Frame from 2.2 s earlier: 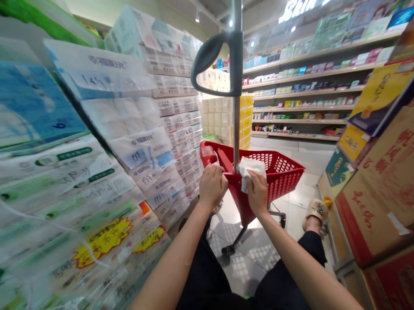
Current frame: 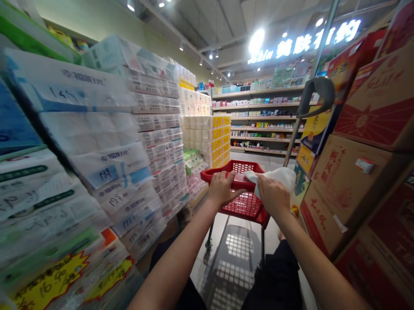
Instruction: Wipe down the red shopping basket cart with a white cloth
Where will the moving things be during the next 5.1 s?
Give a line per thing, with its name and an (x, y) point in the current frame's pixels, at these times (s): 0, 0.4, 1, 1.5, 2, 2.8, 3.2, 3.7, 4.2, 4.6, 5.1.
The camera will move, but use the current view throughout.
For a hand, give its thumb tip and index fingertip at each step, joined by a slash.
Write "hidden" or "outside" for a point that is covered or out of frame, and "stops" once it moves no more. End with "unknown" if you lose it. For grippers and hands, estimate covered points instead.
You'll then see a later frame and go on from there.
red shopping basket cart: (243, 189) (239, 192) (235, 190) (235, 190) (237, 191) stops
white cloth: (276, 179) (257, 180) (265, 177) (278, 179) (253, 179) (257, 180) (283, 181) (255, 183) (260, 182) (251, 186) (248, 182)
left hand: (246, 191)/(235, 173) (236, 192)/(229, 171) (243, 190)/(238, 171) (244, 195)/(239, 173) (241, 192)/(236, 172) (243, 194)/(238, 173) (245, 196)/(239, 173) (238, 191)/(239, 172) (247, 197)/(242, 174) (244, 195)/(240, 172) (237, 190)/(240, 172)
right hand: (258, 182)/(256, 177) (242, 187)/(236, 177) (249, 180)/(242, 174) (269, 179)/(263, 175) (238, 188)/(231, 178) (242, 194)/(234, 182) (283, 186)/(276, 177) (244, 197)/(238, 181) (262, 180)/(260, 175) (254, 184)/(250, 175) (244, 188)/(239, 177)

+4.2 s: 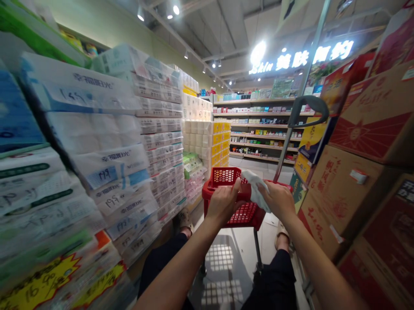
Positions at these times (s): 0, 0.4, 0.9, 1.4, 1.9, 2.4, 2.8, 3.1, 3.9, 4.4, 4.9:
white cloth: (257, 189) (249, 192) (246, 189) (263, 187) (247, 184) (245, 180) (233, 182) (241, 185) (242, 188) (270, 178) (248, 188)
left hand: (244, 204)/(240, 180) (241, 201)/(238, 179) (235, 196)/(239, 178) (241, 201)/(238, 177) (241, 193)/(239, 173) (223, 192)/(219, 184) (229, 193)/(227, 184) (236, 194)/(232, 187) (239, 199)/(236, 182) (248, 203)/(245, 196) (244, 202)/(243, 180)
right hand: (259, 187)/(258, 182) (251, 190)/(248, 182) (242, 194)/(237, 184) (269, 189)/(265, 184) (242, 185)/(238, 179) (246, 179)/(243, 176) (230, 183)/(228, 181) (242, 185)/(238, 182) (240, 189)/(237, 187) (273, 175)/(269, 172) (246, 190)/(242, 187)

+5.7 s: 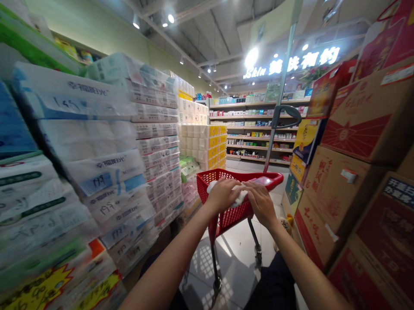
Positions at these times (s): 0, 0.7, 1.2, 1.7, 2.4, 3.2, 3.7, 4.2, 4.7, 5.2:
white cloth: (230, 192) (223, 194) (226, 191) (242, 193) (230, 194) (249, 205) (241, 202) (251, 204) (239, 200) (235, 201)
left hand: (242, 189)/(242, 186) (229, 202)/(232, 191) (250, 189)/(249, 188) (258, 200)/(254, 189) (236, 205)/(239, 192) (257, 212)/(256, 201) (251, 206)/(250, 197) (256, 212)/(254, 199) (248, 203)/(245, 194) (240, 202)/(240, 197)
right hand: (250, 194)/(242, 188) (261, 191)/(252, 178) (263, 191)/(255, 178) (264, 191)/(256, 177) (258, 190)/(249, 183) (271, 186)/(264, 188) (270, 185)/(263, 186) (274, 189)/(268, 191) (254, 189)/(252, 189) (273, 190)/(276, 197)

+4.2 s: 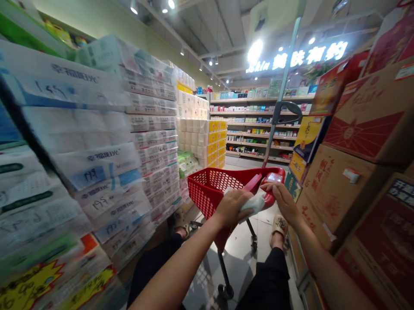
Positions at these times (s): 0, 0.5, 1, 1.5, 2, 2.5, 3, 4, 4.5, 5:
red shopping basket cart: (228, 200) (230, 197) (235, 201) (235, 203) (231, 206) (225, 208) stops
white cloth: (249, 203) (238, 198) (233, 199) (232, 204) (244, 210) (203, 215) (251, 208) (232, 212) (239, 217) (231, 219)
left hand: (254, 211)/(253, 198) (246, 202)/(243, 192) (238, 200)/(239, 195) (240, 206)/(238, 203) (248, 210)/(245, 206) (209, 215)/(206, 213) (257, 211)/(252, 206) (236, 217)/(236, 205) (237, 216)/(242, 206) (232, 215)/(234, 210)
right hand: (274, 188)/(268, 190) (253, 188)/(251, 188) (273, 189)/(276, 196) (279, 189)/(282, 198) (281, 192)/(284, 200) (278, 191)/(282, 199) (281, 191)/(284, 199) (279, 190)/(283, 199) (280, 191)/(283, 199) (240, 207)/(241, 210)

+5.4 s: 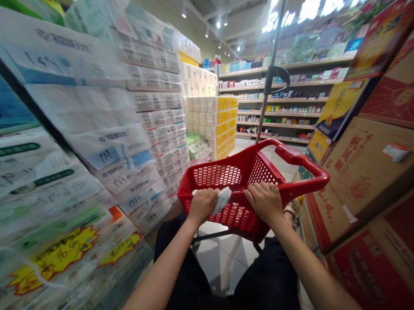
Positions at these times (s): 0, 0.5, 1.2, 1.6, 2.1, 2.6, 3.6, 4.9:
white cloth: (217, 198) (227, 194) (221, 197) (239, 195) (231, 199) (258, 192) (251, 190) (223, 217)
left hand: (218, 197)/(220, 193) (245, 195)/(242, 190) (218, 197)/(221, 192) (237, 193)/(239, 188) (227, 199)/(227, 186) (200, 202)/(194, 202) (215, 224)/(208, 226) (221, 230)/(219, 230)
right hand: (248, 191)/(252, 195) (248, 189)/(251, 192) (252, 186)/(254, 191) (252, 184)/(255, 188) (233, 196)/(230, 187) (254, 189)/(257, 183) (251, 185)/(252, 189) (221, 219)/(221, 218)

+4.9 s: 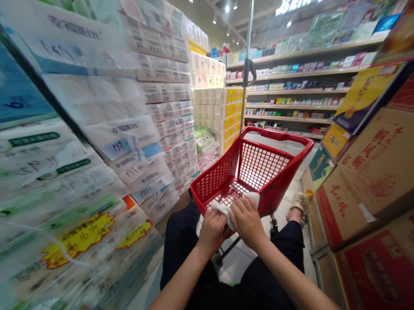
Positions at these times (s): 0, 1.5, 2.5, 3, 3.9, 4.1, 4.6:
red shopping basket cart: (246, 179) (246, 179) (248, 175) (245, 175) (239, 173) (239, 173) (239, 177)
white cloth: (233, 209) (257, 192) (248, 200) (262, 203) (265, 197) (261, 198) (261, 210)
left hand: (231, 222)/(229, 222) (237, 223)/(231, 225) (228, 211)/(221, 203) (239, 213)/(237, 203) (244, 209)/(239, 205) (244, 209)/(240, 205) (239, 216)/(232, 212)
right hand: (231, 212)/(231, 211) (255, 191)/(254, 193) (245, 199)/(246, 204) (252, 203)/(254, 206) (267, 202)/(265, 198) (258, 201)/(256, 199) (262, 210)/(257, 205)

